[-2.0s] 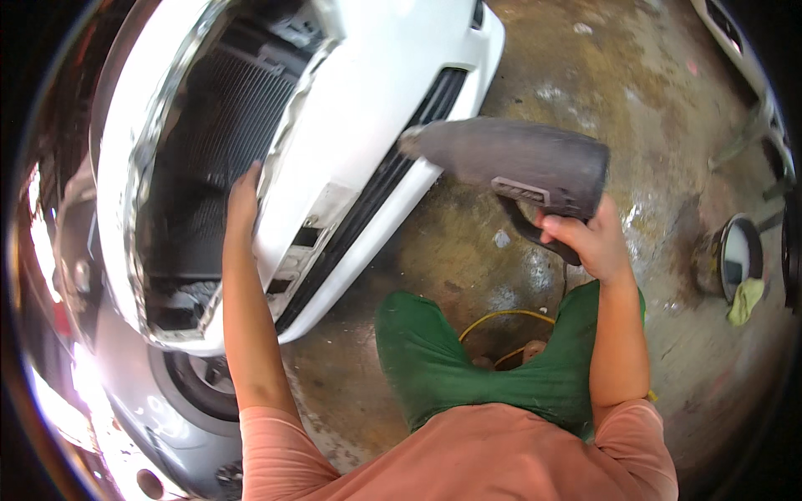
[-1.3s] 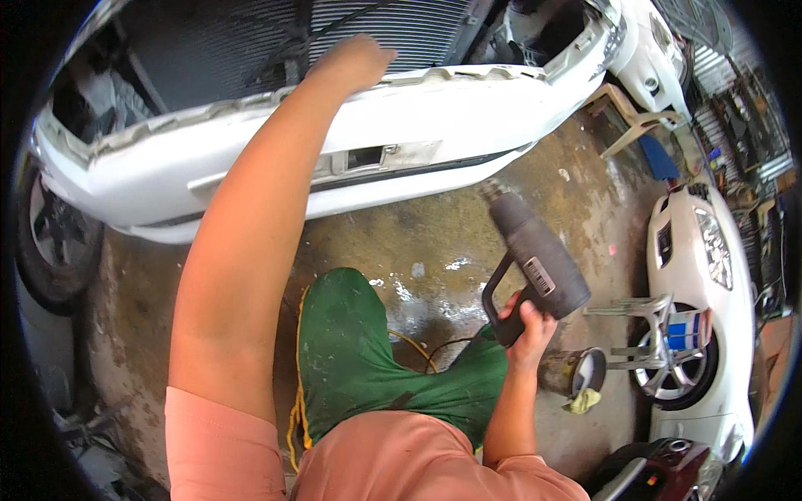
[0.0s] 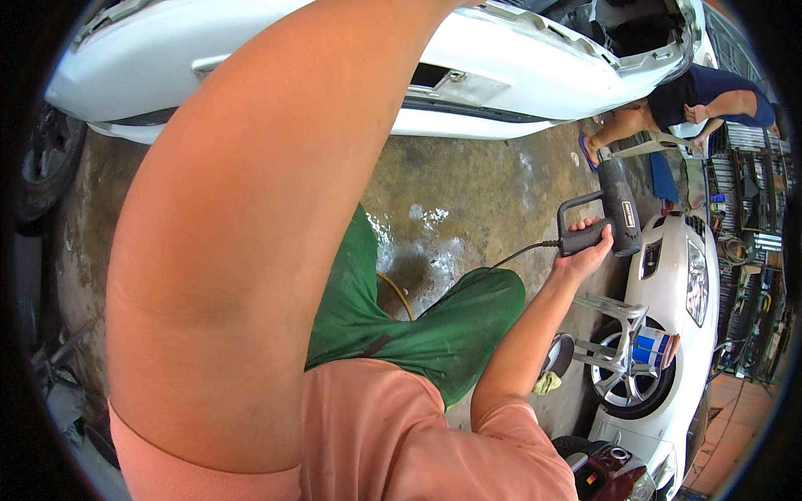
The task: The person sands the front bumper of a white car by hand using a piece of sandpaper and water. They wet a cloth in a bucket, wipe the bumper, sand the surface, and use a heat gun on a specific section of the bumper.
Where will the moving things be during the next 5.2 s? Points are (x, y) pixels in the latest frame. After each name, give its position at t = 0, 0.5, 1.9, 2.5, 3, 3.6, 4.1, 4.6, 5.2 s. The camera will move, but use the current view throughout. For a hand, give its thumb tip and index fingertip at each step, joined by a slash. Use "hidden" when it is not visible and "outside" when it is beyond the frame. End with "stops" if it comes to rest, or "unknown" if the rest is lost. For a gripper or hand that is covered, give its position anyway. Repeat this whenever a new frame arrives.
dark gray heat gun: (619, 210) (634, 219) (626, 241) (623, 237) (605, 228) (593, 219) (587, 220) (592, 222) (628, 266)
right hand: (610, 227)/(598, 223) (621, 237)/(609, 227) (593, 239)/(583, 229) (591, 237)/(580, 230) (581, 243)/(573, 233) (583, 243)/(577, 233) (579, 238)/(572, 230) (575, 237)/(570, 227) (590, 258)/(586, 248)

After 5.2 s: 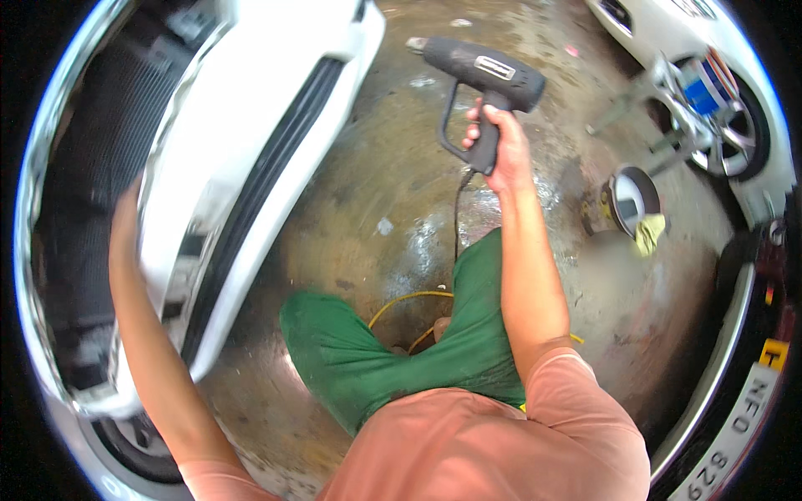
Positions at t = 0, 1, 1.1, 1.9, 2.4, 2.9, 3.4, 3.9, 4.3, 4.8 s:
dark gray heat gun: (489, 75) (624, 307) (617, 299) (614, 292) stops
black piece of sandpaper: hidden hidden hidden hidden hidden (632, 195) (532, 168) (524, 97) (468, 90) (389, 88)
left hand: (132, 181)/(147, 184) (116, 180)/(118, 180) (105, 181)/(115, 183) (121, 181)/(131, 188) (122, 185)/(129, 195) (107, 196)/(111, 205) (125, 197)/(132, 208) (122, 196)/(129, 213) (124, 185)/(130, 204) (121, 195)/(129, 212)
right hand: (484, 107)/(474, 102) (603, 315)/(619, 318) (596, 309)/(612, 313) (610, 210)/(607, 209) (602, 207)/(604, 202) (640, 197)/(640, 189) (533, 170)/(546, 168) (533, 105)/(533, 84) (521, 175)/(520, 164) (387, 103)/(386, 80)

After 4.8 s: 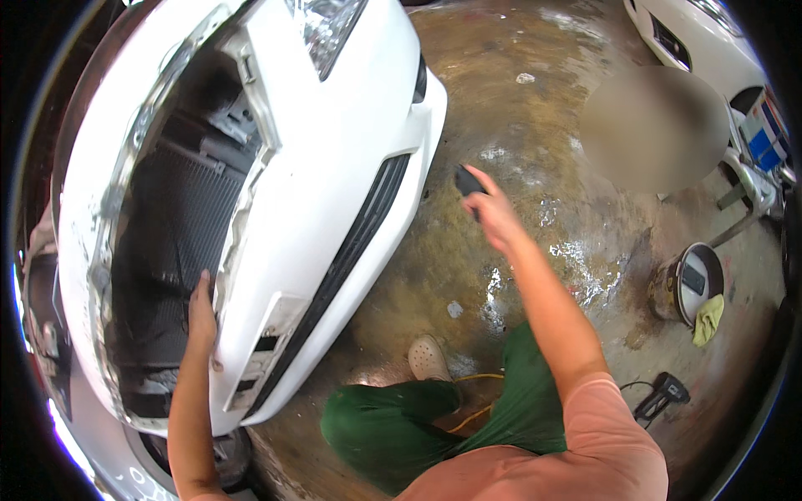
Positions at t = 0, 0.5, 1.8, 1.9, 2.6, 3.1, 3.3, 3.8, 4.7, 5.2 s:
black piece of sandpaper: (469, 185) (385, 150) (397, 132) (387, 143) (389, 135) (397, 126) (372, 125) (360, 143) (417, 152) (670, 259)
left hand: (201, 274)/(209, 282) (197, 278)/(213, 287) (195, 276)/(205, 283) (194, 278)/(204, 285) (193, 276)/(204, 284) (191, 276)/(204, 284) (191, 276)/(203, 285) (191, 278)/(203, 284) (188, 272)/(199, 278) (188, 268)/(194, 271)
right hand: (467, 204)/(465, 174) (385, 184)/(390, 146) (400, 167)/(403, 128) (397, 172)/(398, 132) (393, 171)/(396, 133) (394, 163)/(396, 125) (383, 158)/(387, 120) (383, 172)/(384, 132) (431, 178)/(435, 146) (672, 266)/(680, 262)

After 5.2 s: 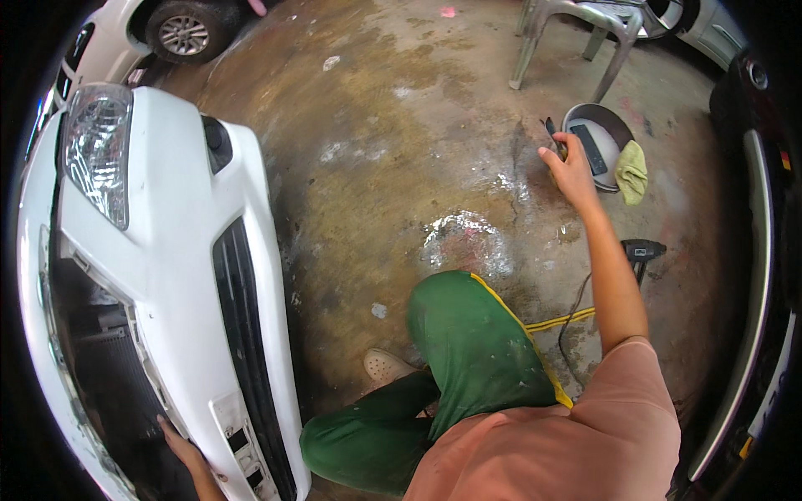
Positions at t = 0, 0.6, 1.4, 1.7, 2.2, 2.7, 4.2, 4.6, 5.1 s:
yellow-green cloth: (632, 172) (649, 179) (276, 187) (248, 183) (161, 241) (272, 192) (595, 164) stops
black piece of sandpaper: (554, 138) (514, 184) (514, 184) (514, 184) (514, 184) (514, 184) (513, 182) (508, 180) (595, 141)
right hand: (551, 148)/(560, 137) (656, 169)/(652, 168) (282, 175)/(284, 162) (246, 179)/(247, 170) (186, 260)/(170, 240) (271, 206)/(274, 203) (515, 187)/(520, 174) (519, 181)/(522, 175) (623, 168)/(634, 158)

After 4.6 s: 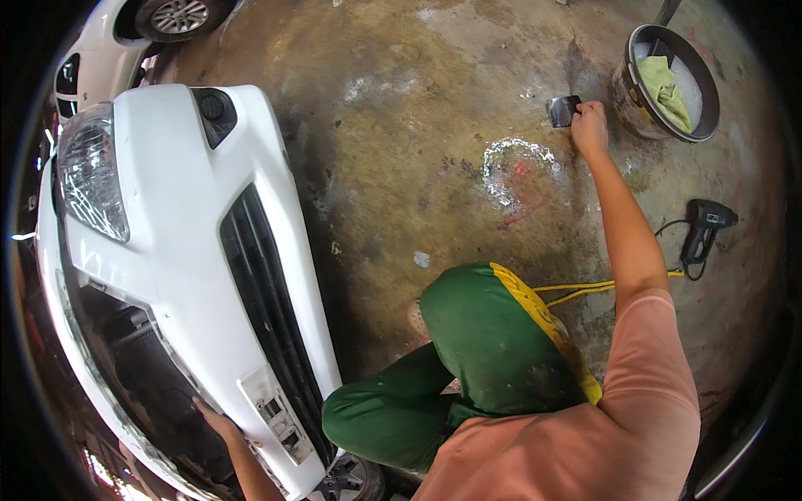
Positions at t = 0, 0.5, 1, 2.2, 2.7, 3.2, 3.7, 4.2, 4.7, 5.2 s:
dark gray heat gun: (709, 217) (709, 217) (706, 215) (277, 125) (273, 140) (275, 125) (272, 124) (270, 118) (272, 113) (270, 112)
black piece of sandpaper: (564, 111) (672, 76) stops
left hand: (194, 397)/(202, 392) (191, 395)/(202, 386) (191, 390)/(204, 380) (203, 385)/(221, 377) stops
right hand: (577, 114)/(581, 106) (706, 119)/(718, 109) (685, 234)/(697, 233) (272, 167)/(289, 163) (278, 178)/(293, 178) (279, 167)/(293, 166) (274, 170)/(291, 167) (271, 170)/(289, 163) stops

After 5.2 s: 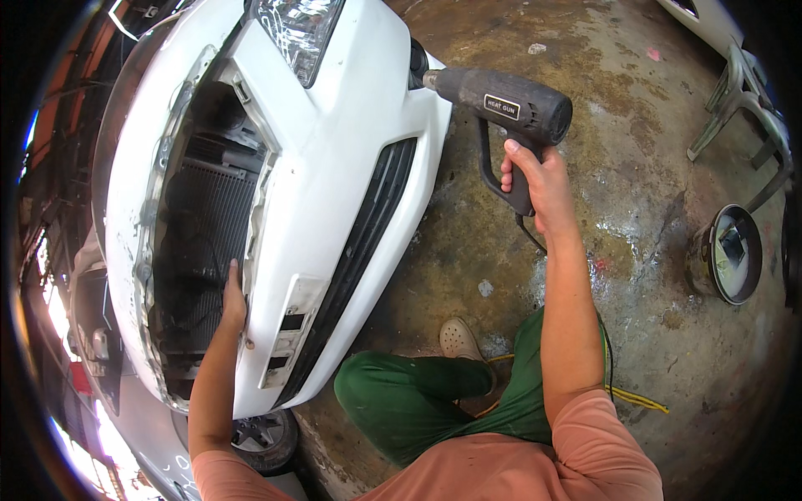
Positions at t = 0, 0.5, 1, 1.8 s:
dark gray heat gun: (506, 106) (472, 152) (437, 210) (422, 200)
right hand: (509, 143)/(508, 148) (499, 191)/(499, 187) (476, 247)/(468, 225) (461, 243)/(453, 218)

